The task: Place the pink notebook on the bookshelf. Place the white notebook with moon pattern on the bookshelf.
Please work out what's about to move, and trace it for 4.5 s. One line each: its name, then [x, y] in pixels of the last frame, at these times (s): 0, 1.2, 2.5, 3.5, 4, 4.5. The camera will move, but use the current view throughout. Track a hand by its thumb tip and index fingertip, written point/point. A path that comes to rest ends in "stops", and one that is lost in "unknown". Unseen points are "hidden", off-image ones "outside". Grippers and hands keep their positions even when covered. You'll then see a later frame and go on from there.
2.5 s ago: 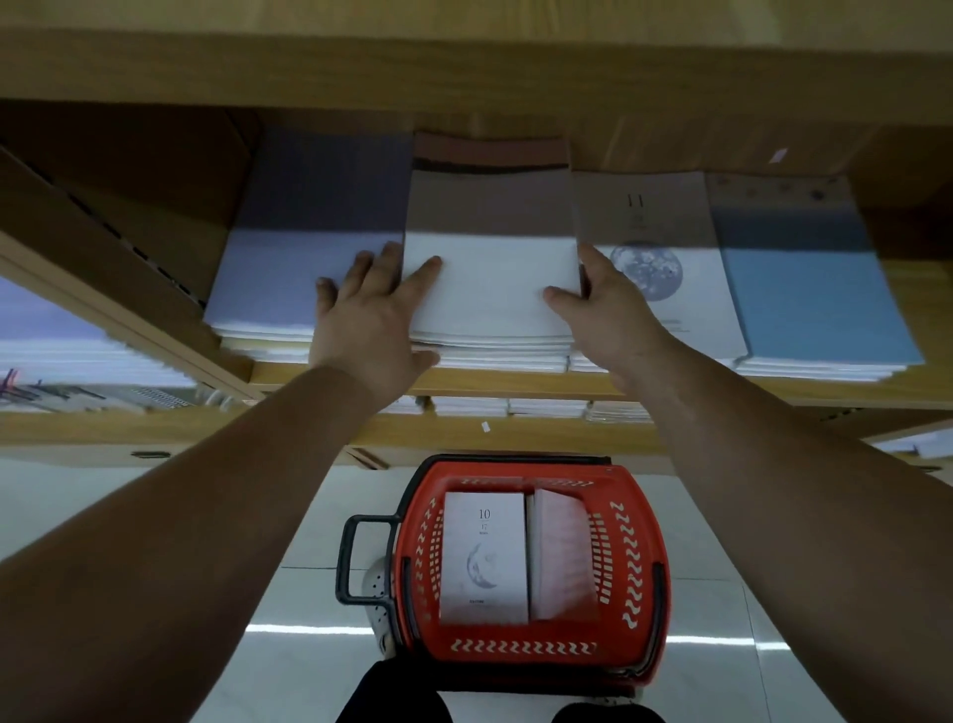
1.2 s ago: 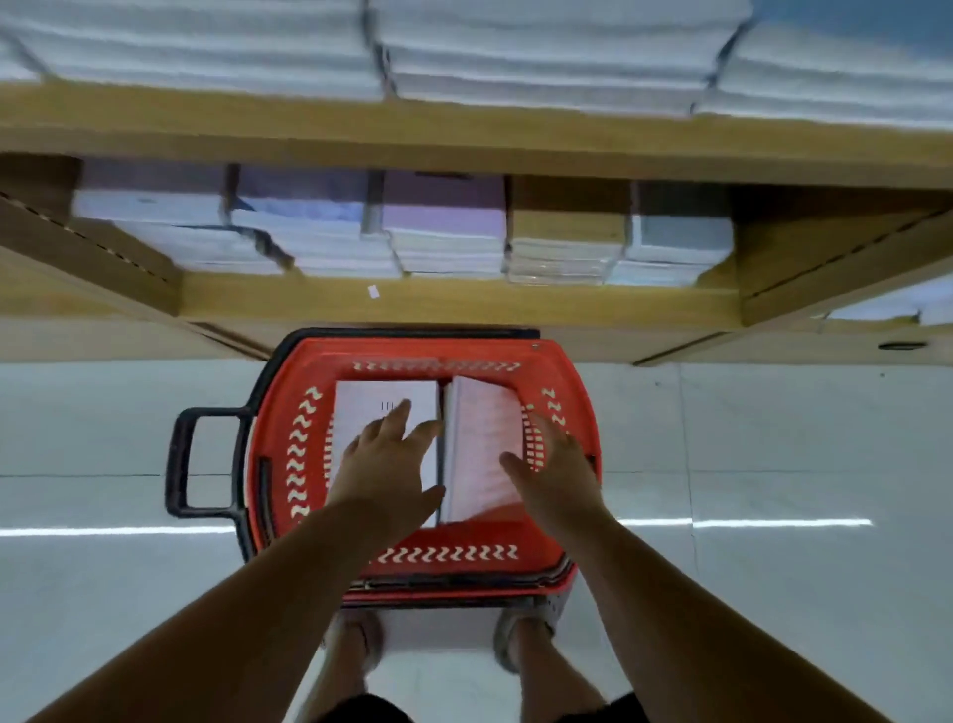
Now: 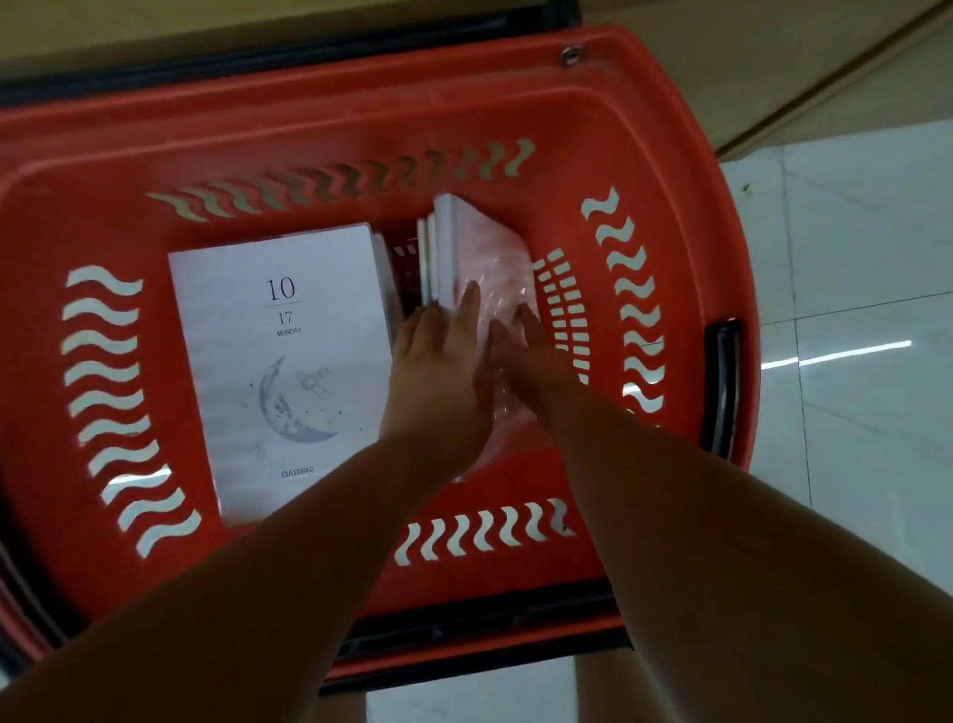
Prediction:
pale pink grid notebook stack: [485, 321] [442, 344] hidden hidden hidden hidden
left hand: [502, 354]/[466, 279] [422, 359]/[322, 197] unknown
right hand: [487, 316]/[522, 300] [498, 308]/[526, 281] unknown

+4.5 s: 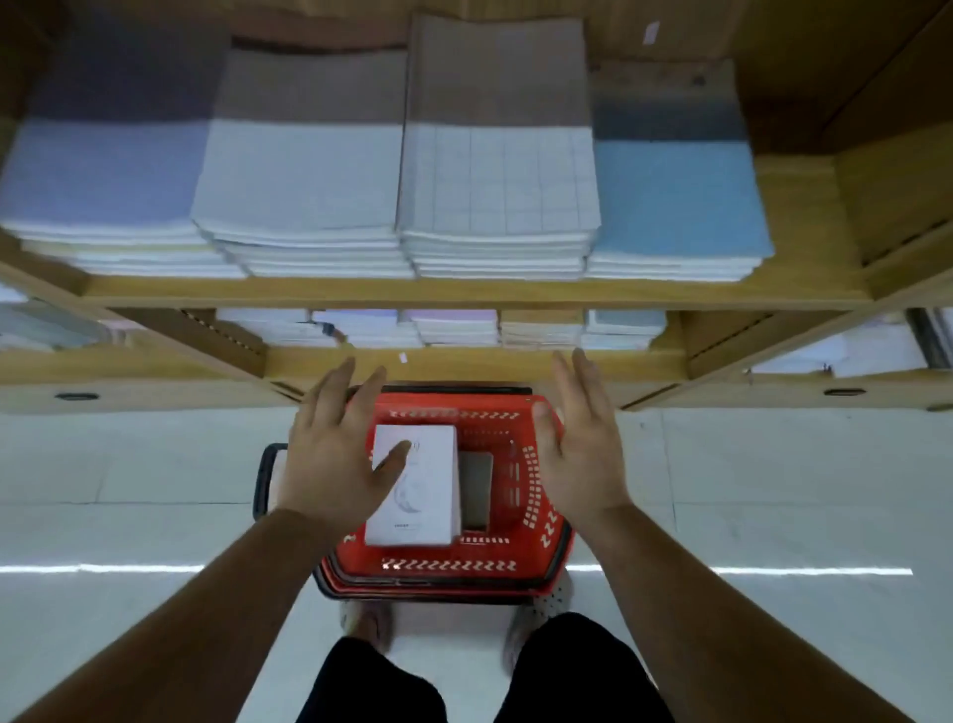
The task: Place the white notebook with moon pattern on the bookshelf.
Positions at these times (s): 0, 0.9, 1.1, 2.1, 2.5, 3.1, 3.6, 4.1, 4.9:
white notebook stack with moon pattern: [412, 484] [412, 484] [403, 479] [423, 489] [431, 491] [589, 541] [801, 197] [735, 131] [706, 126]
left hand: [404, 440]/[376, 369] [400, 497]/[390, 456] [401, 498]/[378, 448] [411, 492]/[393, 447] [412, 491]/[399, 427] [480, 475]/[449, 355] [699, 205]/[667, 119] [661, 266]/[636, 127] [659, 235]/[632, 120]
right hand: [540, 397]/[558, 349] [427, 499]/[440, 462] [428, 494]/[443, 459] [453, 484]/[467, 459] [471, 491]/[490, 464] [634, 464]/[657, 384] [856, 190]/[875, 138] [765, 129]/[765, 137] [724, 140]/[737, 134]

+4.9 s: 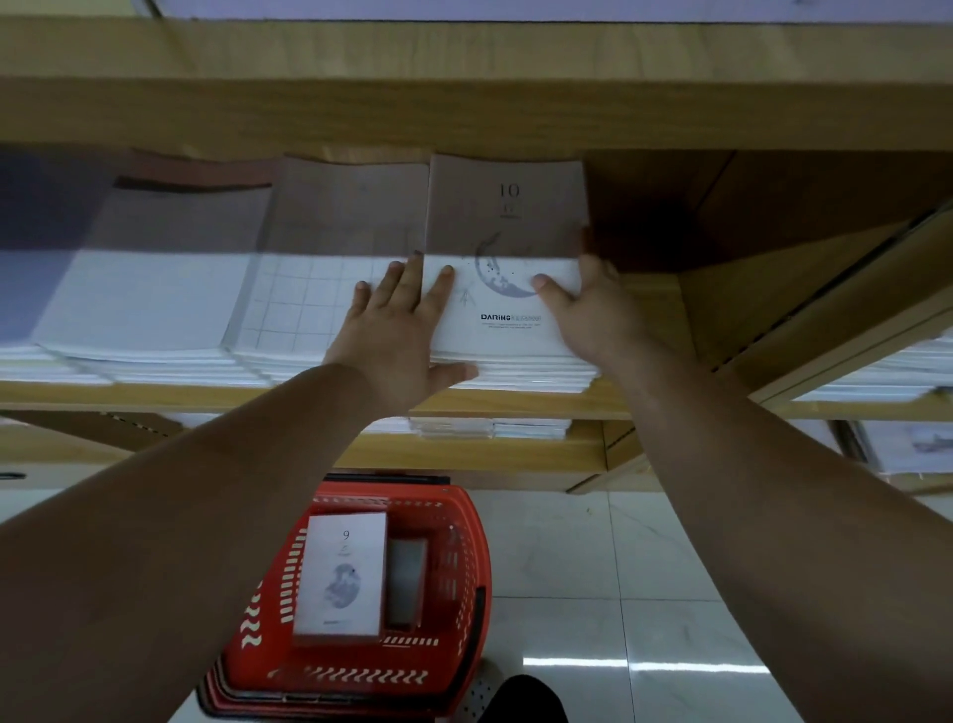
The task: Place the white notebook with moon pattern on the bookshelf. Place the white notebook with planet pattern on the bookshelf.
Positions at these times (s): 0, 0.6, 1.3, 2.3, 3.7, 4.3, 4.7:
white notebook stack with planet pattern: [341, 575] [341, 575] [341, 575] [343, 571] [322, 582] [32, 671] outside
left hand: [472, 359]/[444, 259] [366, 463]/[343, 388] [300, 608]/[300, 552] [334, 585]/[327, 537] [296, 575]/[285, 517] outside outside
right hand: [538, 273]/[564, 263] [557, 420]/[606, 392] [357, 591]/[378, 551] [355, 581]/[377, 539] [340, 577]/[373, 545] [147, 629]/[194, 521] outside/[36, 390]

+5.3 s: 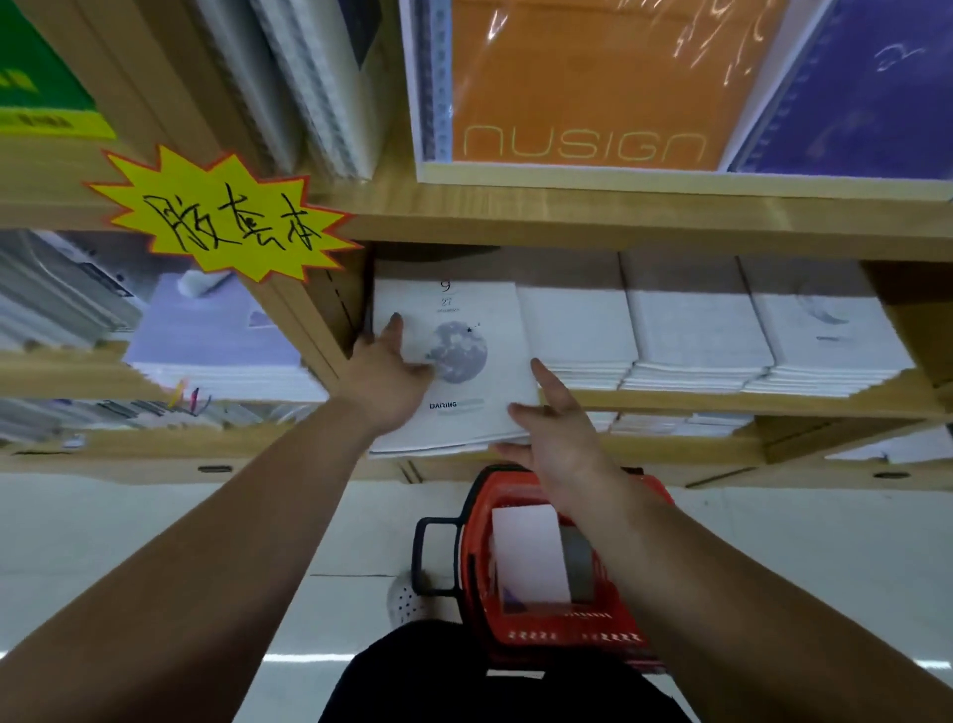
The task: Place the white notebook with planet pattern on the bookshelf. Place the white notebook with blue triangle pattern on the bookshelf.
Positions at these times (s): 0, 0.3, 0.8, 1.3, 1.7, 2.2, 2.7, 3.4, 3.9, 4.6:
white notebook stack with planet pattern: [451, 352] [453, 343] [446, 318] [438, 294] [437, 282] [438, 280] [462, 288] hidden hidden hidden
left hand: [428, 365]/[395, 312] [457, 449]/[450, 357] [425, 406]/[439, 348] [430, 366]/[439, 304] [427, 351]/[439, 279] [428, 350]/[440, 285] [557, 427]/[547, 382] [538, 578]/[534, 534] [527, 577]/[521, 536] [532, 562]/[509, 532]
right hand: [506, 413]/[525, 365] [496, 399]/[515, 350] [501, 359]/[522, 316] [480, 349]/[509, 303] [471, 347]/[496, 275] [478, 361]/[496, 280] [607, 442]/[618, 370] [592, 566]/[581, 521] [552, 572]/[549, 534] [538, 566]/[548, 532]

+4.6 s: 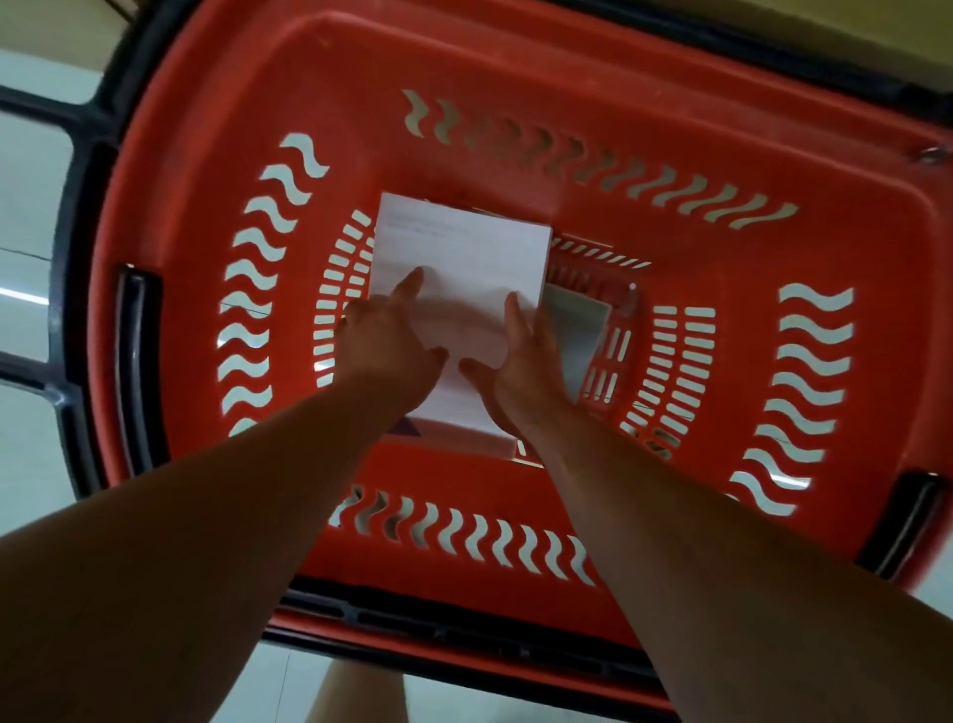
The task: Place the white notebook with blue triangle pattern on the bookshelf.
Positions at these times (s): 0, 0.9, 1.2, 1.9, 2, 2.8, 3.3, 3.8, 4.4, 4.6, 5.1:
white notebook stack with blue triangle: [454, 318] [476, 334] [501, 357] [497, 351] [491, 343] [465, 341] [465, 333] [486, 331] [487, 338] [485, 337] [481, 305]
left hand: [449, 342]/[412, 263] [440, 335]/[399, 250] [460, 361]/[432, 301] [511, 371]/[457, 402] [491, 359]/[442, 398] [468, 368]/[415, 405] [469, 369]/[417, 411] [485, 356]/[426, 403] [489, 364]/[437, 401] [489, 358]/[438, 392] [453, 356]/[336, 376]
right hand: [462, 355]/[511, 288] [493, 351]/[544, 291] [532, 358]/[589, 290] [538, 315]/[515, 228] [533, 301]/[506, 219] [505, 319]/[487, 237] [508, 298]/[470, 229] [527, 301]/[487, 222] [516, 294]/[481, 228] [520, 283]/[482, 222] [553, 203]/[487, 59]

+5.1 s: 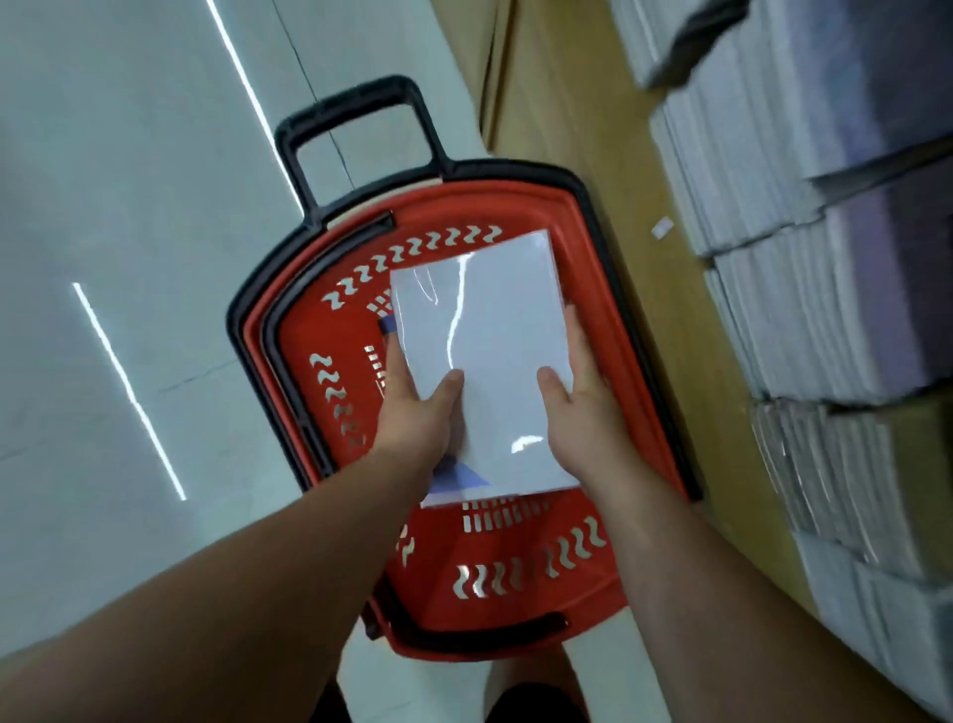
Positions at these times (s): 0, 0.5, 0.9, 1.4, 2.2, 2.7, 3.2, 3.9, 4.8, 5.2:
white notebook stack with blue triangle: [485, 367] [532, 478] hidden hidden hidden hidden hidden hidden hidden hidden
left hand: [454, 369]/[404, 324] [411, 425]/[357, 261] unknown
right hand: [544, 364]/[573, 302] [694, 526]/[795, 405] unknown

